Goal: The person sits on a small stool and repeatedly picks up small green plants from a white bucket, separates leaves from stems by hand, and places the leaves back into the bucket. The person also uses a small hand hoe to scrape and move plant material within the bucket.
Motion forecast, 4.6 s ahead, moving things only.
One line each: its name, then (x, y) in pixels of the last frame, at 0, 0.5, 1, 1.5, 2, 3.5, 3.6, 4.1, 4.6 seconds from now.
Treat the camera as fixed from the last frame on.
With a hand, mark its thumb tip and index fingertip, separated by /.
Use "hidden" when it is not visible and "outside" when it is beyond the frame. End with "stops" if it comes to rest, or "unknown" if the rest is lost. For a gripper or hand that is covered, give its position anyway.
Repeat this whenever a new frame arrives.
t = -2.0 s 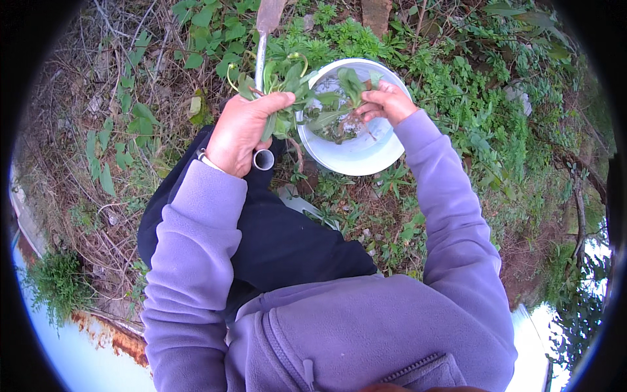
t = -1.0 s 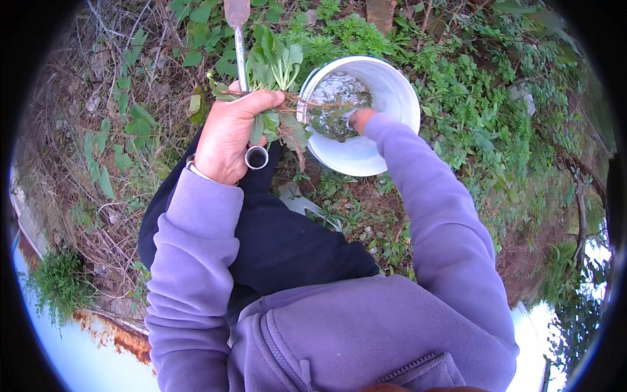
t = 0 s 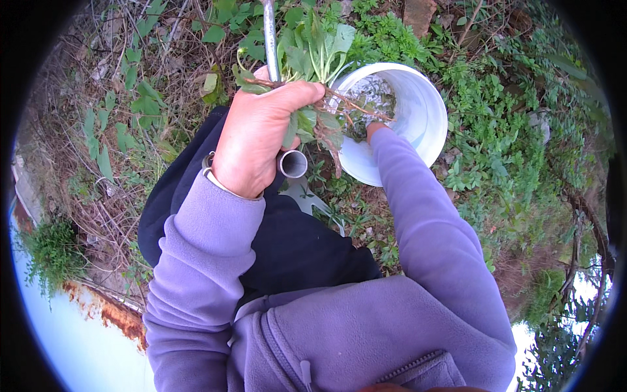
white plastic bucket: (386, 123) (386, 123) (386, 123) (379, 114) (511, 93) (489, 57) (525, 75) (497, 16) (502, 169)
small metal hand hoe: (271, 51) (275, 48) (330, 58) (148, 72) (89, 351) (119, 361) (119, 362) (125, 378) hidden
bunch of leafy green plants: (309, 76) (311, 77) (348, 92) (224, 93) (102, 332) (142, 347) (141, 348) (147, 367) outside
left hand: (318, 88)/(317, 84) (323, 92)/(320, 87) (362, 113)/(354, 117) (199, 106)/(207, 91) (110, 344)/(102, 330) (140, 355)/(137, 347) (141, 356)/(137, 348) (145, 372)/(141, 368) outside
right hand: (369, 135)/(370, 134) (380, 134)/(385, 133) (353, 117)/(352, 118) (365, 174)/(364, 164) (518, 196)/(518, 165) (515, 180)/(504, 142) (523, 187)/(515, 153) (539, 188)/(537, 134) (426, 268)/(435, 272)

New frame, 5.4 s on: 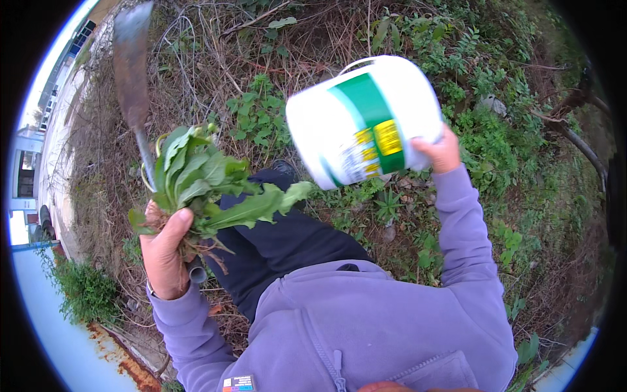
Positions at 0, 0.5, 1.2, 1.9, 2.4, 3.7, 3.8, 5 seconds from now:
white plastic bucket: (363, 122) (384, 95) (332, 141) (344, 143) (323, 157) (340, 156) (343, 157) (464, 211)
small metal hand hoe: (147, 159) (108, 167) (301, 110) (290, 153) (307, 144) (301, 145) (305, 147) (450, 177)
bunch of leafy green plants: (201, 186) (160, 193) (315, 137) (345, 169) (336, 174) (348, 180) (352, 179) (439, 227)
left hand: (182, 211)/(176, 184) (139, 203)/(140, 179) (323, 158)/(318, 136) (274, 169)/(279, 158) (311, 157)/(309, 154) (286, 179)/(298, 178) (289, 185)/(301, 174) (410, 187)/(418, 171)
right hand: (415, 147)/(417, 130) (448, 136)/(449, 114) (358, 203)/(356, 200) (366, 203)/(363, 200) (351, 219)/(349, 214) (373, 213)/(368, 211) (374, 214)/(368, 212) (457, 262)/(473, 240)

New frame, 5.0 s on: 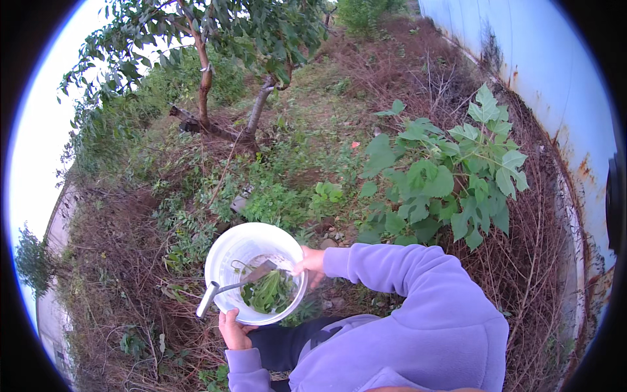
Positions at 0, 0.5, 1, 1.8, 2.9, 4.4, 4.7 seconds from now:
white plastic bucket: (256, 273) (259, 281) (240, 290) (238, 303) (210, 309) (175, 346) (163, 344)
small metal hand hoe: (231, 286) (236, 295) (222, 308) (243, 329) (216, 330) (193, 339) (181, 344)
bunch of leafy green plants: (267, 290) (266, 296) (244, 309) (245, 321) (215, 326) (186, 351) (176, 355)
small pale plastic stool: hidden hidden hidden hidden hidden (364, 373) (376, 368)
left hand: (234, 312)/(233, 303) (221, 320)/(224, 311) (191, 338)/(200, 324) (202, 335)/(202, 328) (209, 346)/(193, 348) (355, 360)/(363, 362) (357, 341)/(375, 337)
right hand: (292, 273)/(289, 256) (300, 275)/(296, 261) (281, 274)/(276, 264) (275, 285)/(271, 277) (243, 283)/(238, 275) (165, 326)/(169, 323) (151, 321)/(155, 321)

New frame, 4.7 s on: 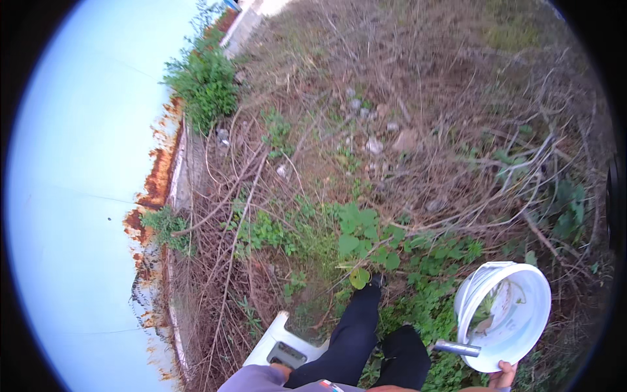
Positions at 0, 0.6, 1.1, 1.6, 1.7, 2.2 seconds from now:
white plastic bucket: (503, 316) (509, 344) (514, 281) (382, 86) (346, 76) (294, 68)
small metal hand hoe: (468, 341) (458, 374) (456, 333) (360, 162) (336, 137) (281, 99)
bunch of leafy green plants: (483, 311) (480, 339) (465, 268) (348, 114) (323, 104) (280, 83)
small pale plastic stool: (286, 351) outside (236, 374) (227, 347) (215, 332) (141, 288)
left hand: (296, 377)/(289, 374) outside unknown
right hand: (502, 361)/(511, 345) outside/(518, 373) (512, 384)/(538, 339) (453, 149)/(469, 125) (395, 102)/(414, 89) (300, 67)/(319, 63)

